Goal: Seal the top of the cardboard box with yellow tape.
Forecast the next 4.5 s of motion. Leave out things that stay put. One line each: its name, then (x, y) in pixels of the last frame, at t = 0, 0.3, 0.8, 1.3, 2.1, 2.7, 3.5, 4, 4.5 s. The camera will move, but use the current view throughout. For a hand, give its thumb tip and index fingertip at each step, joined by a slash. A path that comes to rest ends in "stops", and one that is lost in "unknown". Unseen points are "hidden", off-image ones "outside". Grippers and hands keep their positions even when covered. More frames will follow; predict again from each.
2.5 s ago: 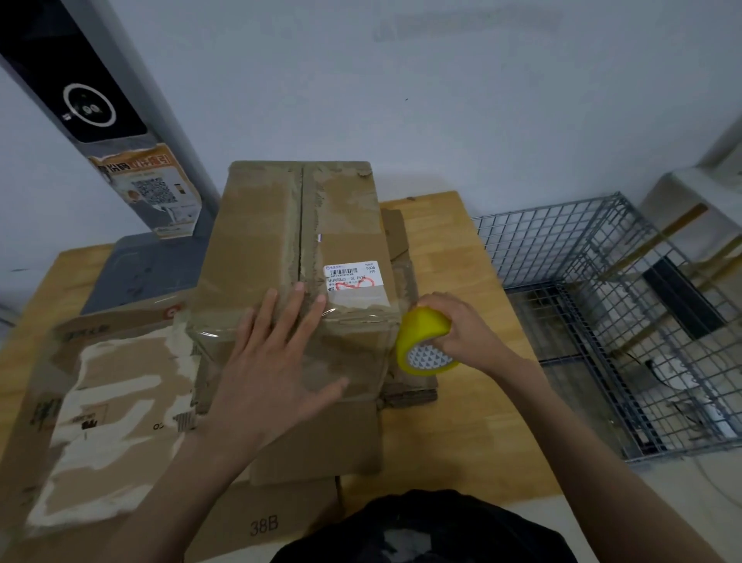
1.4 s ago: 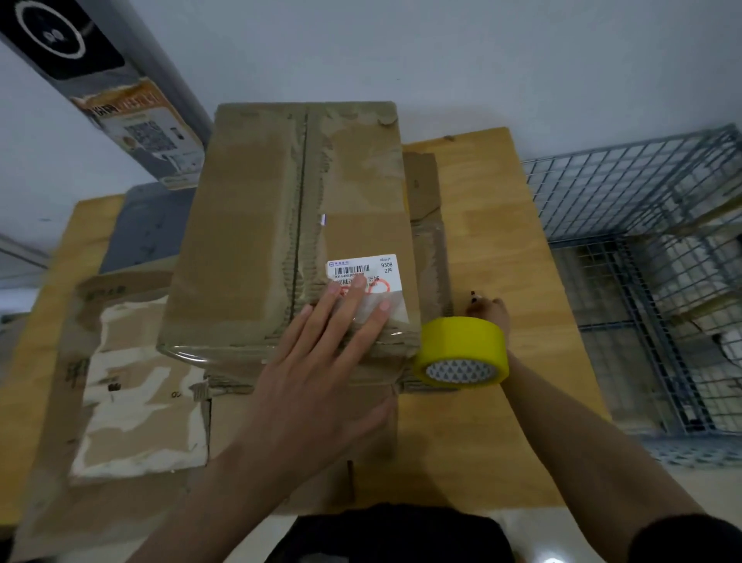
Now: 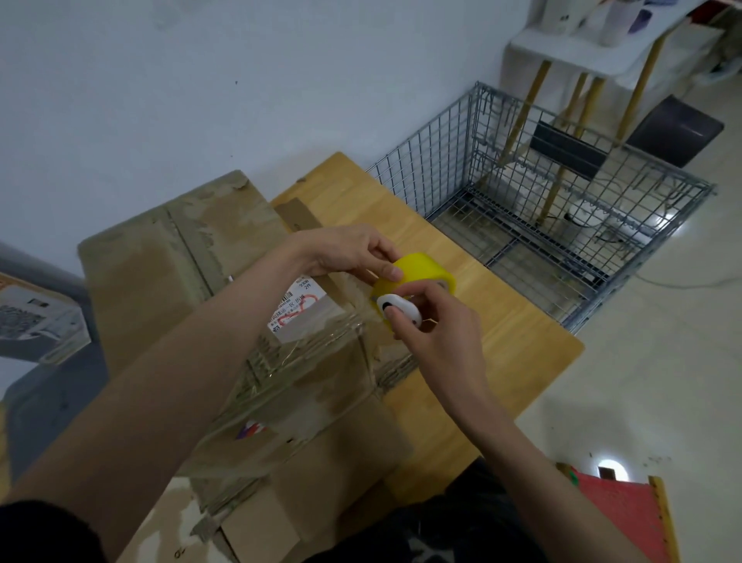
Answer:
yellow tape roll: (415, 284) (417, 287) (410, 290) (405, 306) (398, 305) (411, 283) (407, 310) (406, 341) (410, 338)
small white box cutter: (399, 309) (392, 309) (387, 304) (438, 350) (464, 354) stops
left hand: (400, 276)/(405, 276) (406, 278)/(407, 282) (402, 281)/(408, 282) (397, 282)/(405, 281) (392, 289)/(396, 280) (375, 333)/(366, 335) (377, 304)/(366, 272) (382, 322)/(373, 299) (356, 314)/(362, 298)
right hand: (386, 305)/(392, 296) (379, 304)/(383, 295) (377, 303)/(374, 298) (432, 354)/(432, 352) (416, 305)/(405, 276) (425, 266)/(404, 256) (416, 302)/(396, 283) (400, 352)/(384, 336) (401, 362)/(398, 343)

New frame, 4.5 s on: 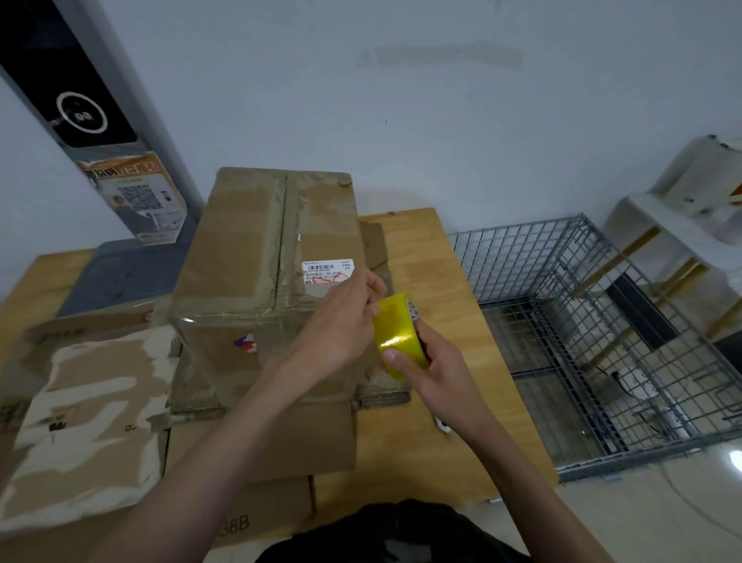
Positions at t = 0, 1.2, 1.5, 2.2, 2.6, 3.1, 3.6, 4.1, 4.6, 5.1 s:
tall cardboard box with red-marked label: (276, 284) (276, 284) (276, 284) (276, 284) (276, 284) (284, 284) stops
yellow tape roll: (401, 334) (434, 329) (437, 333) (434, 362) (419, 374) stops
left hand: (374, 301)/(384, 291) (415, 287)/(415, 289) (426, 303)/(410, 262) (355, 304)/(358, 294) (362, 319)/(354, 298) (306, 316)/(309, 277) (198, 303)/(189, 268) (181, 315)/(183, 282) (258, 318)/(254, 277) (185, 291)/(173, 266)
right hand: (385, 344)/(391, 341) (435, 324)/(440, 316) (440, 328)/(449, 310) (427, 361)/(421, 356) (356, 310)/(360, 306) (362, 316)/(365, 309) (361, 312)/(363, 307) (352, 316)/(352, 291) (363, 311)/(358, 282) (363, 306)/(368, 274)

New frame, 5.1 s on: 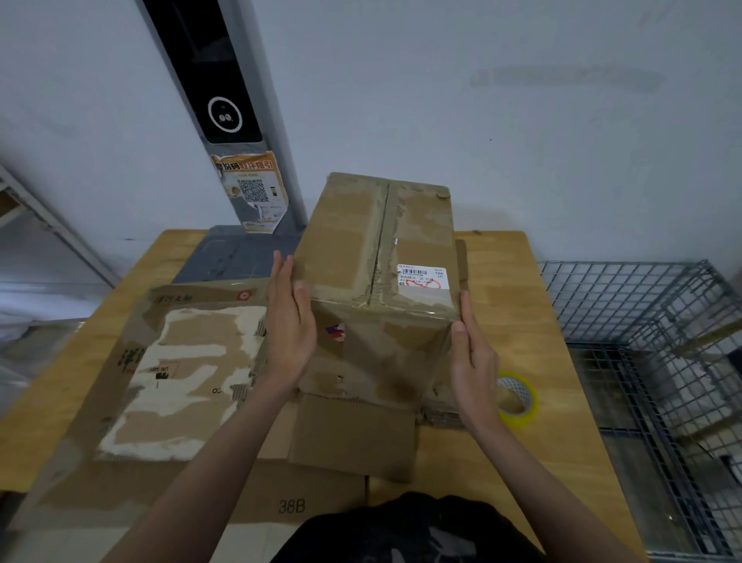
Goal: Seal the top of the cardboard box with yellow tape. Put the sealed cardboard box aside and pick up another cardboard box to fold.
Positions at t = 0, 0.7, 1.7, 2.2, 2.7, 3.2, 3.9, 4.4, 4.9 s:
tall cardboard box with red-marked label: (376, 288) (378, 288) (358, 176) (373, 307) (368, 271) (389, 260) (404, 253) (403, 244) (404, 246)
left hand: (298, 279)/(290, 255) (303, 249)/(281, 248) (293, 197)/(250, 193) (267, 241)/(310, 252) (336, 216)/(302, 203) (360, 282)/(330, 248) (271, 223)/(271, 165) (361, 156)/(341, 137) (362, 97)/(362, 129)
right hand: (459, 322)/(469, 291) (463, 276)/(458, 278) (443, 209)/(454, 184) (483, 259)/(442, 266) (422, 214)/(448, 197) (444, 255)/(474, 257) (535, 258)/(563, 247) (534, 240)/(552, 230) (549, 234)/(559, 226)

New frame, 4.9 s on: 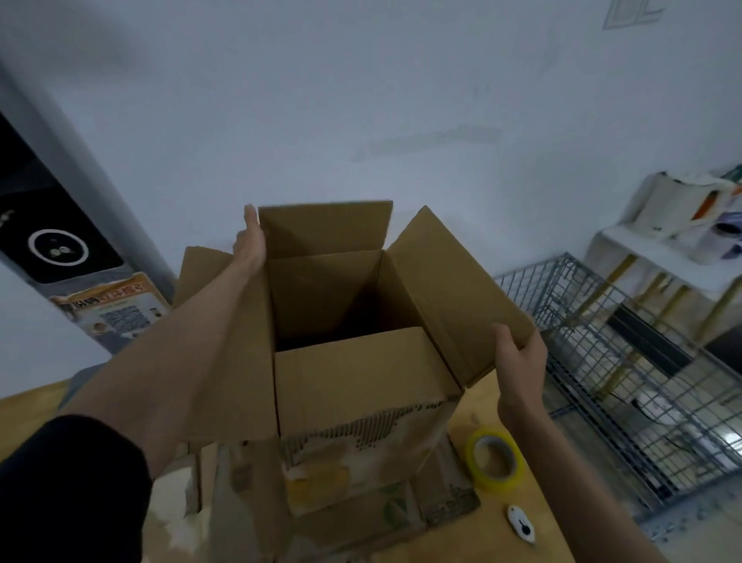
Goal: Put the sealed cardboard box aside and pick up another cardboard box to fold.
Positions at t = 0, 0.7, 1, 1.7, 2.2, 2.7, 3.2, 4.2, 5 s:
tall cardboard box with red-marked label: (354, 366) (354, 378) (358, 375) (465, 268) (468, 273) (451, 267) (457, 268) stops
cardboard box with green print: (354, 519) (354, 519) (354, 519) (354, 519) (354, 519) (354, 519) (354, 519) (317, 424) (301, 429)
left hand: (248, 206)/(254, 232) (280, 269)/(285, 276) (321, 380)/(273, 358) (457, 259)/(399, 260) (461, 268)/(412, 267) (448, 257)/(399, 260) (364, 390)/(361, 406) (400, 461)/(379, 448) (382, 458)/(374, 460)
right hand: (497, 320)/(500, 306) (390, 378)/(401, 333) (403, 375)/(420, 350) (515, 246)/(524, 233) (514, 256)/(522, 243) (493, 243)/(505, 232) (455, 340)/(451, 344) (398, 426)/(400, 420) (385, 440)/(385, 451)

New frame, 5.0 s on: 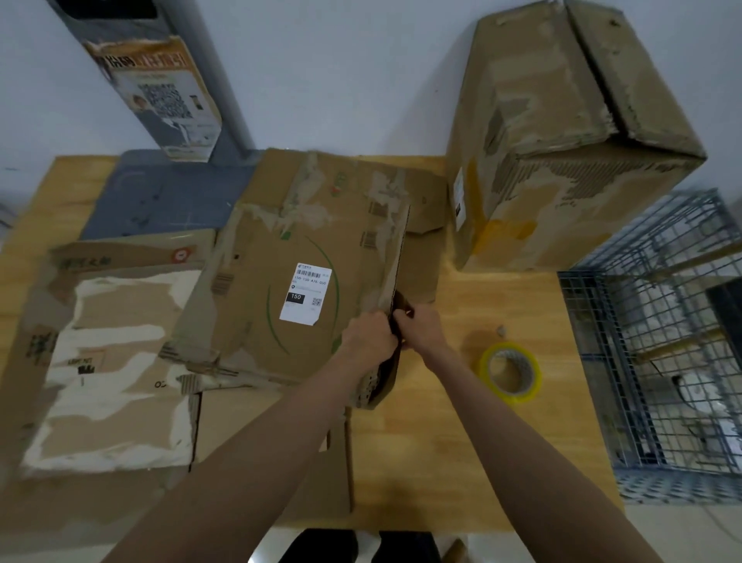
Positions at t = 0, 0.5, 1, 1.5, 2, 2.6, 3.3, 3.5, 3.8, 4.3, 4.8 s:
cardboard box with green print: (315, 273) (313, 260) (315, 160) (332, 233) (340, 235) (318, 240) (342, 237) (344, 239) (347, 238) (361, 242) (359, 255)
left hand: (389, 330)/(380, 329) (308, 256)/(309, 271) outside (170, 186)/(175, 187) (235, 304)/(234, 289) (231, 304)/(226, 301) (134, 183)/(108, 132) (148, 80)/(165, 74) (172, 112)/(202, 135) (178, 175)/(215, 193) (213, 210)/(198, 172)
right hand: (398, 315)/(395, 325) (387, 278)/(395, 280) (495, 70)/(506, 76) (513, 216)/(528, 209) (499, 258)/(508, 250) (416, 265)/(438, 248) (421, 278)/(450, 243) (416, 288)/(443, 246) (431, 271)/(453, 231) (458, 251)/(464, 216) (445, 278)/(497, 235)

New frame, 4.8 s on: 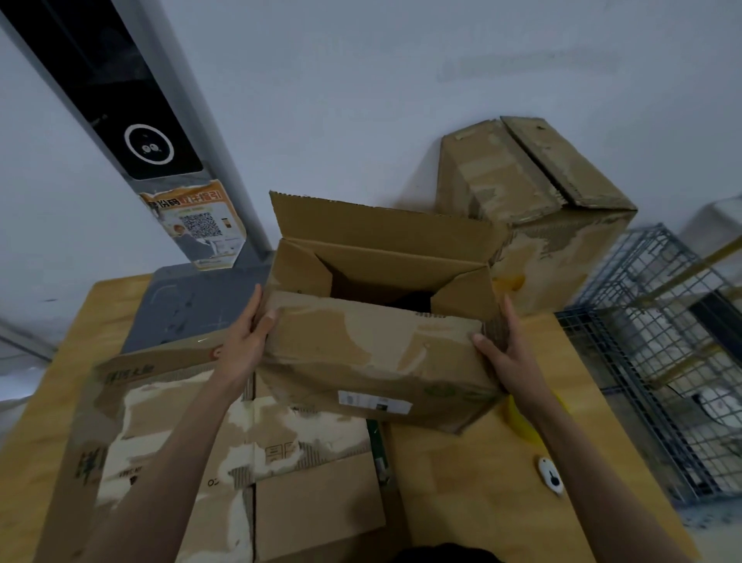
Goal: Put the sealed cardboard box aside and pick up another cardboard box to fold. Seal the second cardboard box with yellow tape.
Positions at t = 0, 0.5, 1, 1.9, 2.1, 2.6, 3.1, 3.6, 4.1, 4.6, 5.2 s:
cardboard box with green print: (385, 325) (378, 342) (380, 338) (367, 345) (382, 347) (451, 356) (456, 352) (456, 350) (452, 371) (470, 388) (468, 405)
yellow tape roll: (531, 420) (531, 420) (531, 420) (531, 420) (531, 420) (531, 420) (543, 418) (540, 375) (537, 367) (566, 338) (523, 337)
left hand: (275, 307)/(259, 279) (246, 208)/(242, 201) (321, 300)/(302, 258) (294, 364)/(278, 336) (322, 361)/(303, 341) (419, 395)/(366, 350) (486, 397)/(465, 345) (470, 398)/(457, 351) (424, 395)/(354, 348) (445, 374)/(401, 317) (492, 301)/(503, 286)
right hand: (469, 330)/(500, 290) (477, 325)/(496, 295) (483, 334)/(491, 341) (398, 375)/(425, 351) (418, 361)/(443, 338) (507, 353)/(501, 337) (553, 416)/(540, 411) (537, 385)/(535, 371) (535, 368)/(537, 353) (567, 355)/(557, 333) (528, 368)/(514, 343)

